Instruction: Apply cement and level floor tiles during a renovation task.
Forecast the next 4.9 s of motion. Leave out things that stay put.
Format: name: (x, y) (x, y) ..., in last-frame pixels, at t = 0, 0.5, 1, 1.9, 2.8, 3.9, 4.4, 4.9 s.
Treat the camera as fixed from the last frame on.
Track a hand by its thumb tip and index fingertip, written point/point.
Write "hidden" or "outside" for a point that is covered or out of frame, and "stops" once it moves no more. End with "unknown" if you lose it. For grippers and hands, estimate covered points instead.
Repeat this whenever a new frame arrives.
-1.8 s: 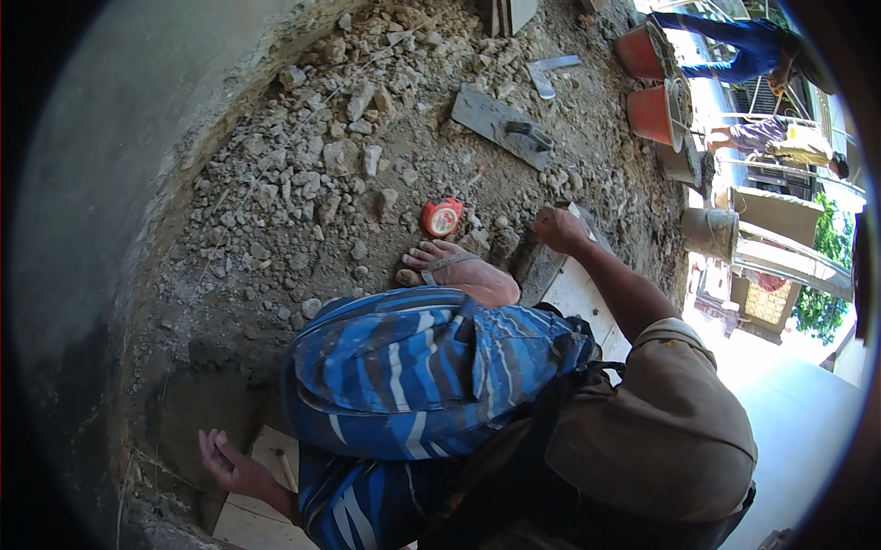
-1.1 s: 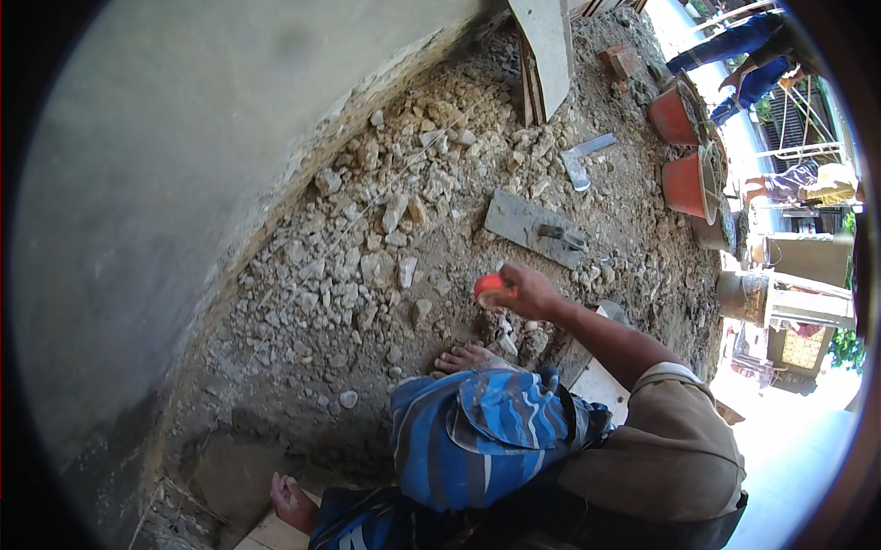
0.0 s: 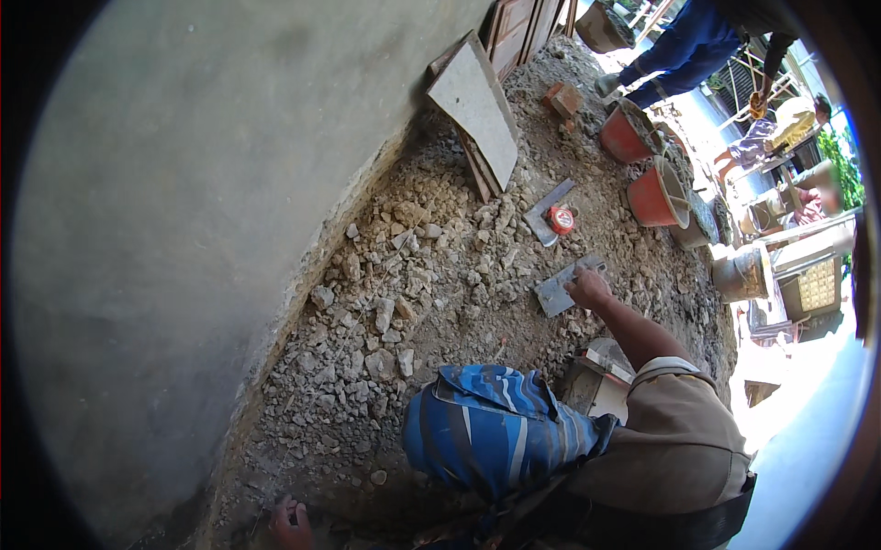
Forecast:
cement-coated mortar bucket: (603, 27) (603, 27) (603, 27) (594, 201) (360, 479) (376, 516) (366, 496) (379, 503)
left hand: (301, 502)/(288, 492) (300, 467)/(283, 453) (297, 528)/(280, 518) (291, 517)/(276, 503) (324, 513)/(325, 487) outside (325, 540)/(313, 527) (325, 548)/(323, 542)
right hand: (570, 288)/(579, 274) (575, 295)/(584, 281) (592, 199)/(598, 199) (564, 67)/(554, 75) (338, 506)/(396, 530) (347, 437)/(353, 408) (549, 301)/(560, 293) (576, 274)/(577, 270)

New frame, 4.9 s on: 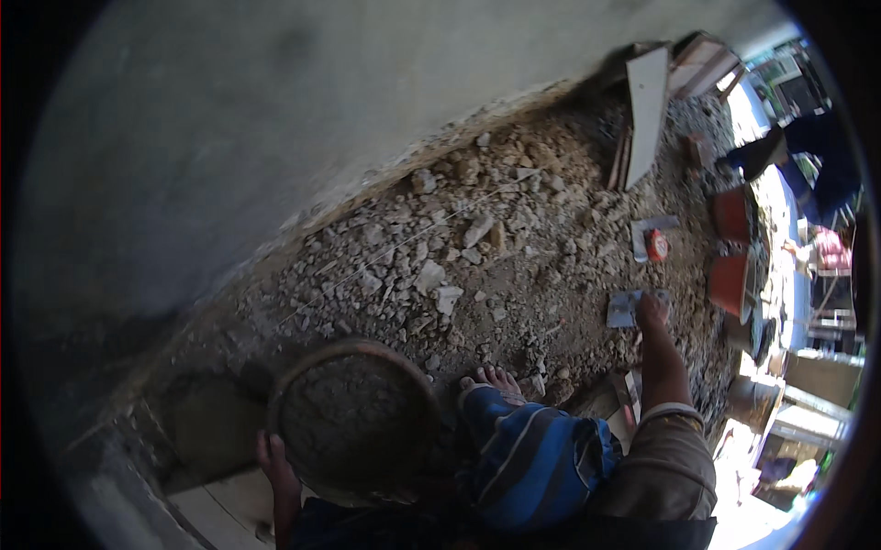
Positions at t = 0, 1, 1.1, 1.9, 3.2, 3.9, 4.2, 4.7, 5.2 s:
rectangular steel trowel: (636, 308) (449, 314) (445, 319) (452, 360) (160, 362) (181, 362) (208, 340) (469, 267) (476, 329)
cement-coated mortar bucket: (355, 419) (328, 457) (329, 459) (317, 463) (324, 469) (315, 469) (328, 470) (311, 467) (317, 468)
left hand: (266, 439)/(267, 431) (296, 431)/(302, 432) (299, 431)/(305, 432) (299, 429)/(311, 427) (298, 422)/(316, 417) (295, 423)/(314, 420) (297, 421)/(314, 417) (297, 427)/(309, 424) (301, 428)/(309, 431)
right hand: (637, 305)/(638, 302) (428, 383)/(454, 357) (410, 389)/(438, 364) (426, 419)/(426, 393) (176, 384)/(169, 363) (164, 369)/(166, 347) (189, 350)/(192, 325) (464, 377)/(489, 335) (432, 404)/(449, 372)

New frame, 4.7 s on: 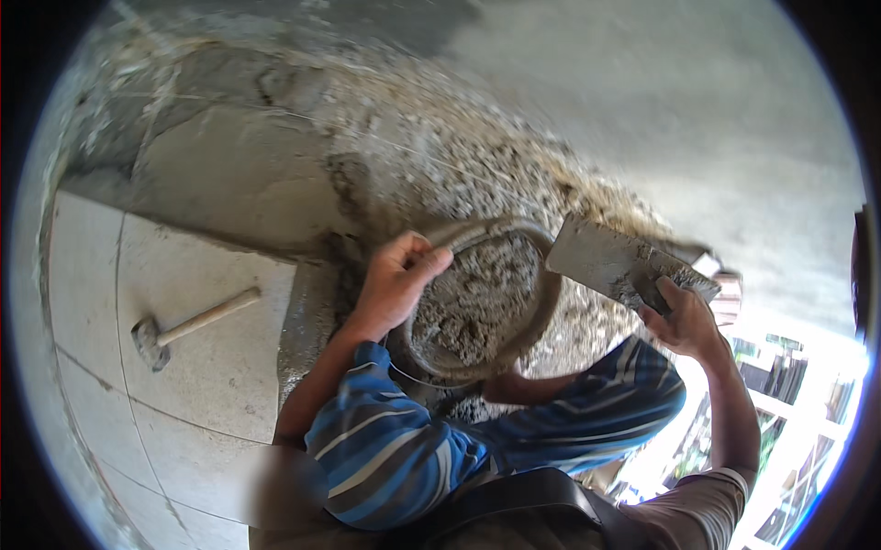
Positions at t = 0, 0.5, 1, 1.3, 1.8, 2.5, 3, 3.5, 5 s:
rectangular steel trowel: (628, 269) (572, 305) (539, 328) (556, 319) (519, 181) (365, 95) (420, 129) (593, 313) (481, 135)
left hand: (449, 254)/(442, 262) (458, 258)/(443, 267) (466, 265)/(450, 274) (438, 254)/(429, 266) (433, 249)/(428, 263) (443, 250)/(435, 264) (443, 250)/(437, 260) (436, 255)/(427, 264) (444, 246)/(436, 259)
right hand: (645, 310)/(660, 301) (546, 324)/(561, 314) (529, 340)/(543, 333) (567, 344)/(584, 340) (539, 190)/(555, 196) (381, 92)/(393, 83) (429, 125)/(445, 116) (610, 348)/(631, 338) (475, 185)/(504, 176)

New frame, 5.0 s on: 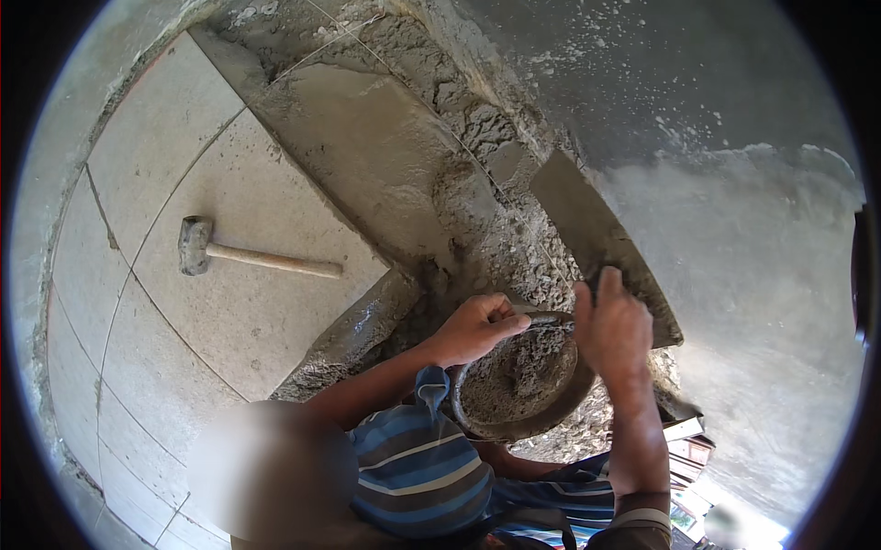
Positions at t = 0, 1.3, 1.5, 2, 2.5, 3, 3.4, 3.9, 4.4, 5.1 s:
rectangular steel trowel: (603, 250) (628, 297) (615, 372) (592, 386) (569, 371) (568, 375) (643, 416) (629, 360) (583, 417) (539, 422)
cement-coated mortar bucket: (520, 374) (498, 356) (497, 363) (505, 373) (502, 377) (509, 378) (532, 378) (520, 379) (533, 379) (534, 376)
left hand: (526, 320)/(509, 327) (463, 307)/(468, 277) (479, 303)/(473, 292) (501, 319)/(478, 303) (502, 322)/(477, 299) (502, 322)/(483, 302) (499, 323)/(484, 315) (501, 326)/(486, 319) (525, 348)/(508, 342) (518, 351)/(502, 344)
right hand: (581, 286)/(603, 290) (622, 329)/(628, 316) (616, 392)/(619, 381) (595, 413)/(604, 398) (576, 407)/(588, 397) (571, 409)/(582, 396) (640, 452)/(641, 444) (636, 404)/(657, 394) (559, 412)/(570, 415) (510, 427)/(526, 426)

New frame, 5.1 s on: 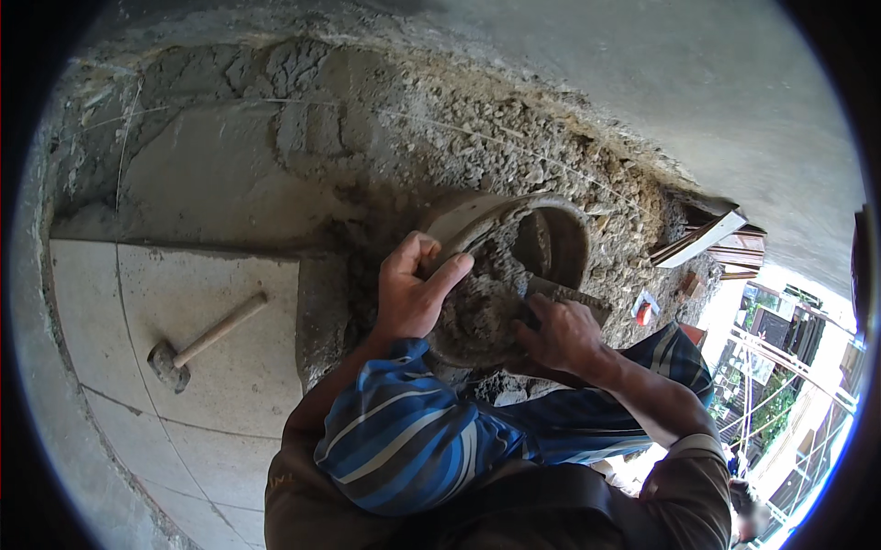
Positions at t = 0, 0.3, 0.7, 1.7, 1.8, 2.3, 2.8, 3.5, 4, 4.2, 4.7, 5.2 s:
rectangular steel trowel: (551, 311) (542, 323) (602, 335) (199, 27) (199, 46) (217, 64) (266, 63) (213, 76) (222, 72) (222, 72) (265, 80) (238, 69)
left hand: (466, 261)/(445, 264) (469, 256)/(444, 263) (462, 246)/(439, 249) (462, 236)/(447, 243) (461, 230)/(445, 236) (458, 237)/(442, 243) (459, 232)/(442, 243) (465, 229)/(446, 241) (458, 233)/(439, 243) (465, 231)/(447, 242) stops
right hand: (520, 333)/(540, 319) (541, 345)/(557, 332) (605, 341)/(619, 336) (216, 46)/(232, 14) (199, 37)/(219, 9) (210, 56)/(230, 37) (263, 55)/(280, 39) (201, 70)/(217, 52) (214, 60)/(232, 43) (207, 63)/(225, 46) (261, 74)/(276, 54) (232, 67)/(248, 46)

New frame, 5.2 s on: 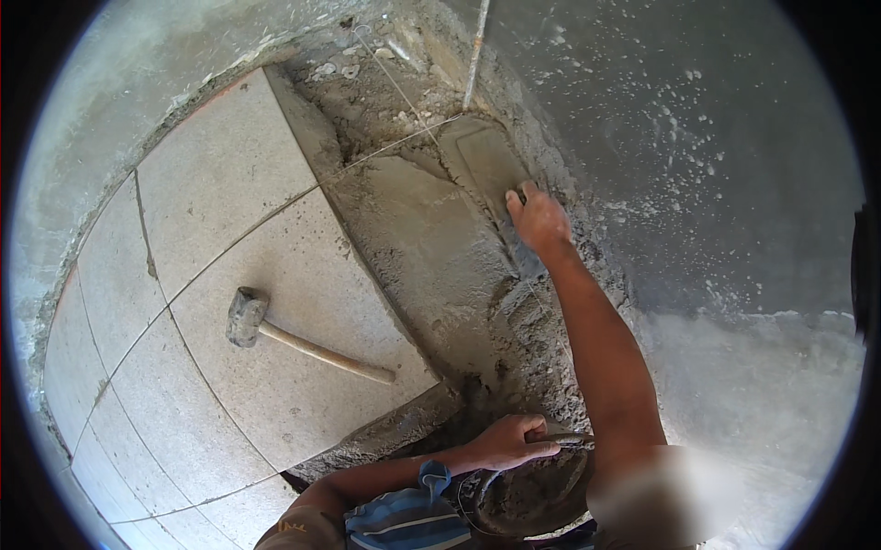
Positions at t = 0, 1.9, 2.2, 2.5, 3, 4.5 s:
rectangular steel trowel: (507, 201) (635, 434) (617, 377) (541, 248) (486, 191) (502, 232)
left hand: (557, 449)/(535, 446) (567, 369)/(566, 356) (526, 424)/(520, 402) (532, 477)/(534, 434) (527, 465)/(526, 435) (527, 465)/(523, 435)
right hand: (509, 198)/(524, 193) (642, 448)/(654, 456) (624, 392)/(640, 389) (551, 251)/(563, 237) (486, 186)/(499, 185) (508, 226)/(524, 225)

